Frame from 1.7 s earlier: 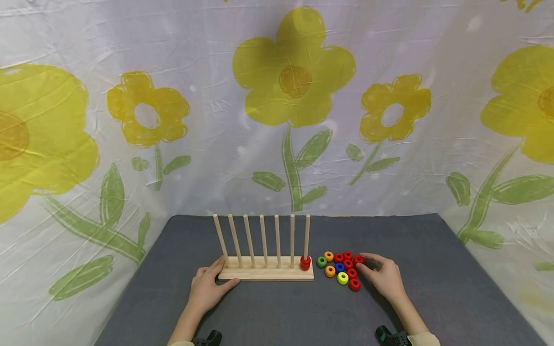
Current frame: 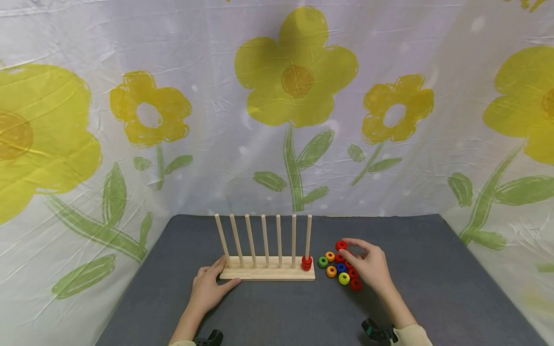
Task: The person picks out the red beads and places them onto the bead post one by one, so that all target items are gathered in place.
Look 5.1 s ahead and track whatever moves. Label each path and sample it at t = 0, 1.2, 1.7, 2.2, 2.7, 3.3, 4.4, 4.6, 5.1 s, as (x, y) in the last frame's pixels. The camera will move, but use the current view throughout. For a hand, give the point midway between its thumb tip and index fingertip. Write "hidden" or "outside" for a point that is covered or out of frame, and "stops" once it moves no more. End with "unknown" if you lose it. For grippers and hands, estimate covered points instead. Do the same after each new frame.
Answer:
red ring bead: (341, 245) (331, 232) (327, 227) (325, 224) (325, 220) (321, 214) (311, 212) stops
right hand: (333, 244) (322, 232) (319, 226) (317, 224) (317, 220) (313, 215) (302, 213) stops

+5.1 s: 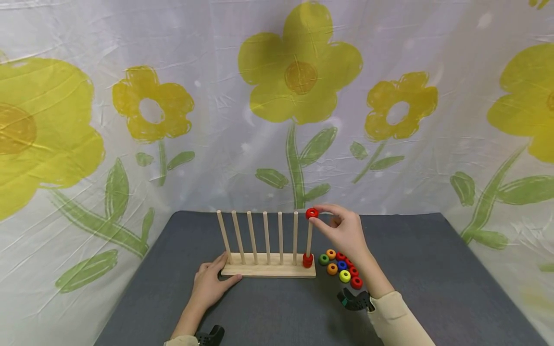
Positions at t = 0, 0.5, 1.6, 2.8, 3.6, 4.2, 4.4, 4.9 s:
red ring bead: (312, 213) (312, 214) (308, 253) stops
right hand: (303, 213) (303, 214) (303, 215) (320, 225) (336, 236) (342, 243) (345, 245) (350, 251)

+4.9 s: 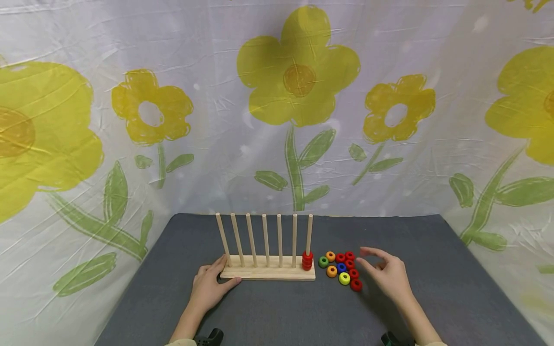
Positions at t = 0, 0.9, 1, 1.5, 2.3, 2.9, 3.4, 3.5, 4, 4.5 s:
right hand: (349, 253) (352, 266) (352, 268) (349, 277) (347, 282) stops

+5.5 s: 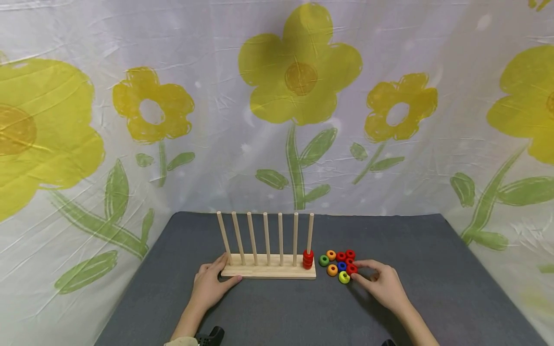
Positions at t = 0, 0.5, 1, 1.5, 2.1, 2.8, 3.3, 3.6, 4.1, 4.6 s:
red ring bead: (352, 269) (348, 265) (343, 260) (339, 256) (334, 251) (332, 243) (329, 240) (329, 238) (328, 234) (326, 231)
right hand: (342, 269) (339, 264) (334, 259) (330, 255) (326, 250) (323, 243) (321, 240) (320, 237) (319, 233) (318, 230)

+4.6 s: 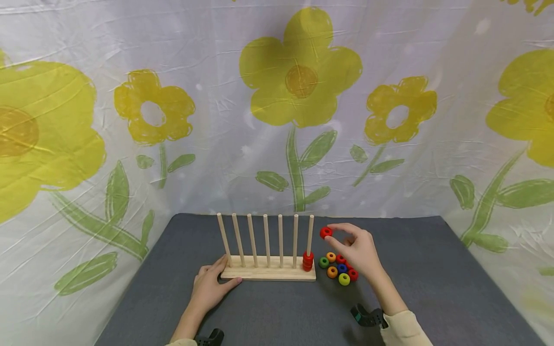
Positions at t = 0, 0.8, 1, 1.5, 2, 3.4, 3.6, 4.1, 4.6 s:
red ring bead: (326, 233) (325, 227) (324, 225) (323, 222) (322, 220) (315, 213) (313, 214) (312, 217) (311, 219)
right hand: (318, 231) (316, 226) (315, 225) (315, 222) (314, 219) (306, 214) (304, 214) (304, 216) (303, 218)

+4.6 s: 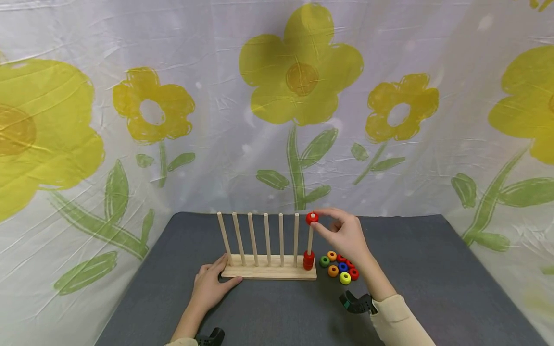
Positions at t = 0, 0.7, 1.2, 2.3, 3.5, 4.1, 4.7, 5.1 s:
red ring bead: (312, 218) (309, 250) stops
right hand: (304, 217) (305, 218) (306, 220) (325, 238) (339, 250) (345, 254) (347, 257) (347, 260)

